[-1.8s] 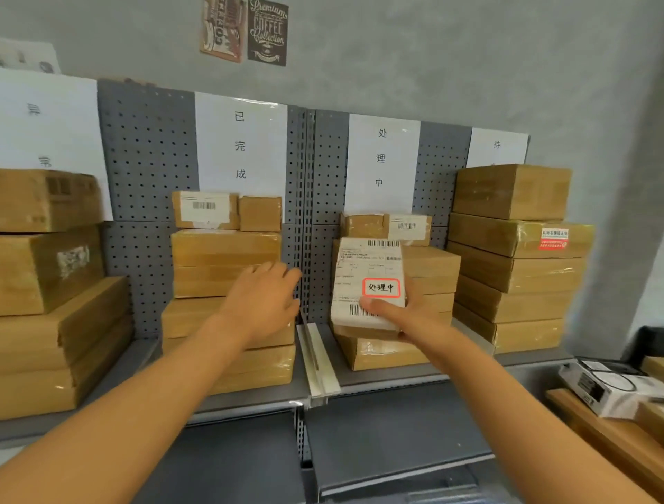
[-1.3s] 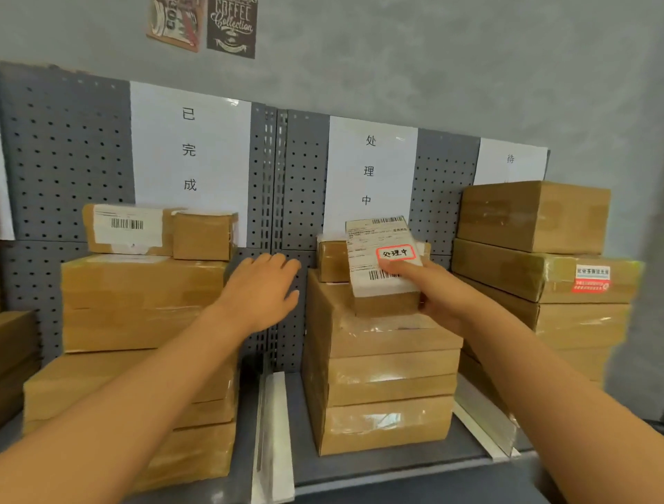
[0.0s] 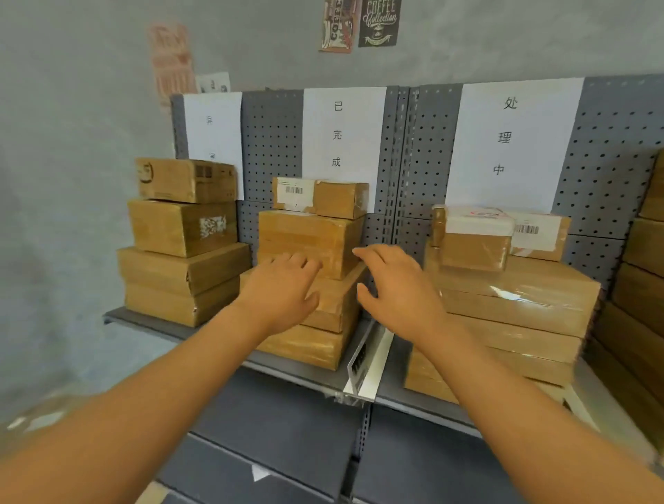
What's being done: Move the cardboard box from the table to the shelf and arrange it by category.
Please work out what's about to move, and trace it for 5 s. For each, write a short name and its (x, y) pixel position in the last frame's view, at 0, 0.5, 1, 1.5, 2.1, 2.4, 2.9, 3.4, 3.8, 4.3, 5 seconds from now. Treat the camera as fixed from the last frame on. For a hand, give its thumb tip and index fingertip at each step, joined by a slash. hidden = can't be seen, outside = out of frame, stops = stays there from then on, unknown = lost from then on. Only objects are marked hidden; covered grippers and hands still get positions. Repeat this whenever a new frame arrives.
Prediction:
left hand: (323, 287)/(323, 260) (63, 315)/(70, 287) outside outside outside outside outside outside outside outside outside
right hand: (361, 282)/(355, 249) (135, 316)/(133, 284) outside outside outside outside outside outside outside outside outside

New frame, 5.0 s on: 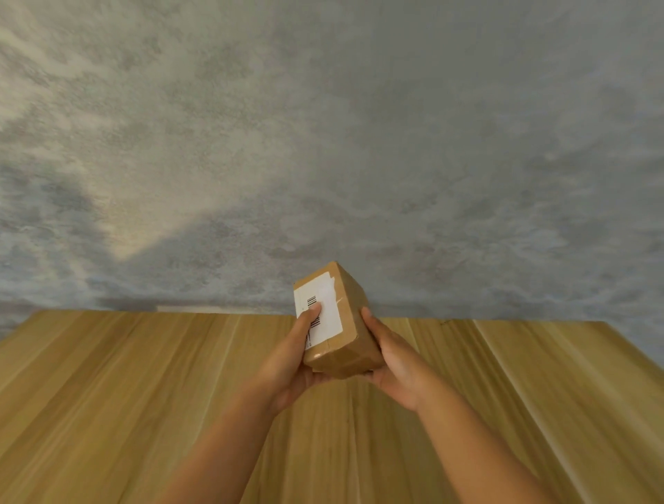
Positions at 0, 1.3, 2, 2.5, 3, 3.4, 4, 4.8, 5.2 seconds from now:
small cardboard box labeled 已完成: (336, 320) (335, 349) (357, 332) (378, 341) (399, 361) (439, 364) outside hidden hidden
left hand: (322, 306)/(341, 312) (339, 322)/(348, 322) (353, 334)/(345, 325) (355, 316)/(342, 303) (374, 308)/(371, 314) (340, 339)/(336, 307) (402, 483)/(400, 405) unknown
right hand: (361, 310)/(341, 317) (337, 369)/(353, 317) (346, 357)/(381, 312) (404, 331)/(395, 330) (430, 347)/(420, 345) (475, 347)/(461, 344) outside unknown

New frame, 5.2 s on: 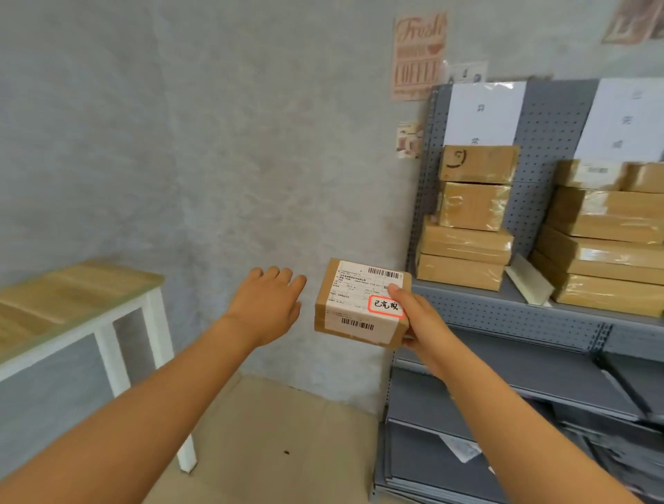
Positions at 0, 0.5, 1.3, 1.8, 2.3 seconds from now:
small cardboard box labeled 已完成: (362, 302) (545, 290) outside (663, 200) (617, 172)
left hand: (302, 296)/(303, 273) (476, 277)/(471, 267) (631, 245)/(621, 229) (614, 206)/(605, 190) (567, 191)/(561, 178)
right hand: (387, 286)/(385, 292) (582, 277)/(571, 283) outside outside (643, 156)/(630, 168)

